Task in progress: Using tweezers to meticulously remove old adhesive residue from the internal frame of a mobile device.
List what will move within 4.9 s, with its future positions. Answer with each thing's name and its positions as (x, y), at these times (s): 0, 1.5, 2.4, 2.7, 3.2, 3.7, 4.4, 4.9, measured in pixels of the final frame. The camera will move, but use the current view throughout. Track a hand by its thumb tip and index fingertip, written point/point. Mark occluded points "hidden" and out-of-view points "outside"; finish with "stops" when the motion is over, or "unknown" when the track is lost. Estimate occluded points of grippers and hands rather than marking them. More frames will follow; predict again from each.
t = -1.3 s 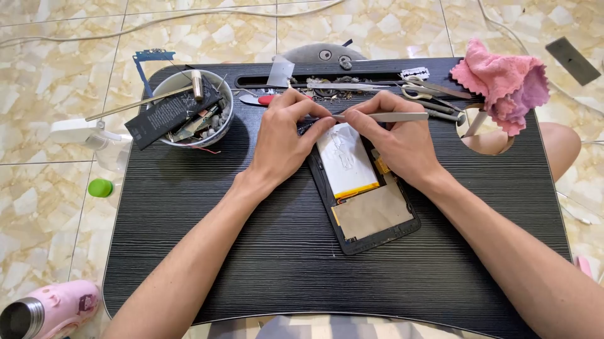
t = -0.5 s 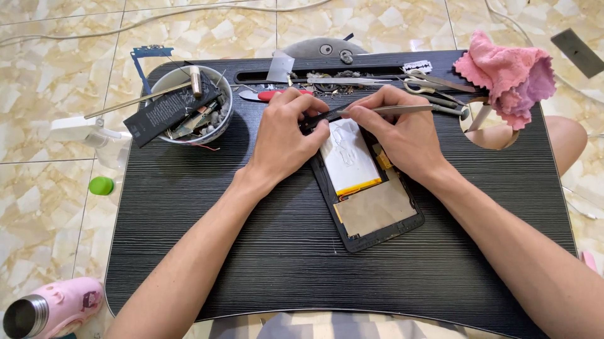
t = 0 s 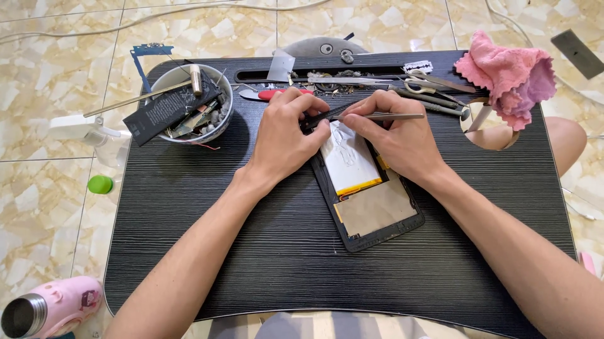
metal tweezers: (381, 117) (403, 99) (392, 108) (391, 109) (396, 112) (394, 112) (392, 113) (396, 110)
left hand: (327, 123)/(329, 110) (317, 105)/(312, 101) (331, 119)/(325, 111) stops
right hand: (346, 119)/(349, 117) (368, 92)/(374, 104) (360, 100)/(364, 111) (355, 108)/(364, 111) (360, 106)/(369, 112) (361, 105)/(368, 113) (356, 106)/(363, 115) (355, 104)/(365, 117)

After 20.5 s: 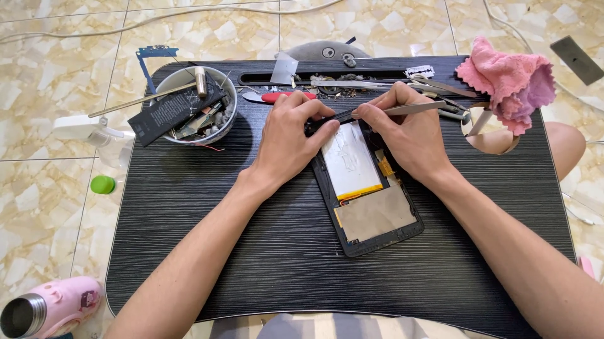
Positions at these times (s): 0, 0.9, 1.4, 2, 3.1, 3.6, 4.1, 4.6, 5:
right hand: (360, 107)/(372, 113) (361, 113)/(371, 117) (365, 107)/(378, 113) (356, 115)/(368, 114) stops

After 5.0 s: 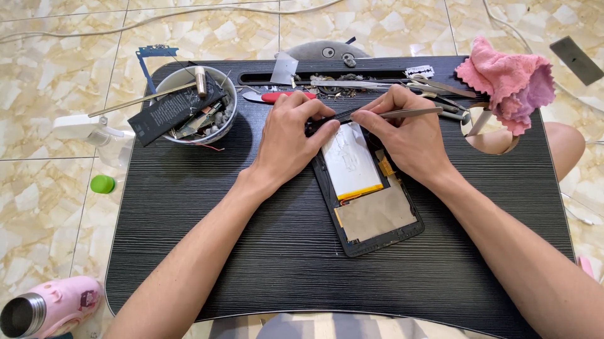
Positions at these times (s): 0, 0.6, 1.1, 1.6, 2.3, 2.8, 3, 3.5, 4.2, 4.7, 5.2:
metal tweezers: (397, 114) (406, 109) (402, 111) (402, 113) (403, 110) (410, 106) (409, 106) (411, 105) (407, 107) stops
left hand: (335, 122)/(334, 114) (337, 123)/(334, 115) (337, 124)/(334, 114) (337, 124)/(334, 114) (338, 123)/(334, 115) (337, 124)/(334, 116) (341, 127)/(338, 111) (354, 122)/(354, 116) (350, 118)/(344, 118) (337, 106)/(333, 110) (329, 93)/(321, 104)
right hand: (358, 114)/(369, 115) (366, 107)/(378, 111) (359, 111)/(373, 110) (361, 114)/(373, 116) (364, 110)/(375, 114) (364, 107)/(377, 115) (366, 104)/(378, 112) (369, 104)/(380, 110) (367, 100)/(378, 110) stops

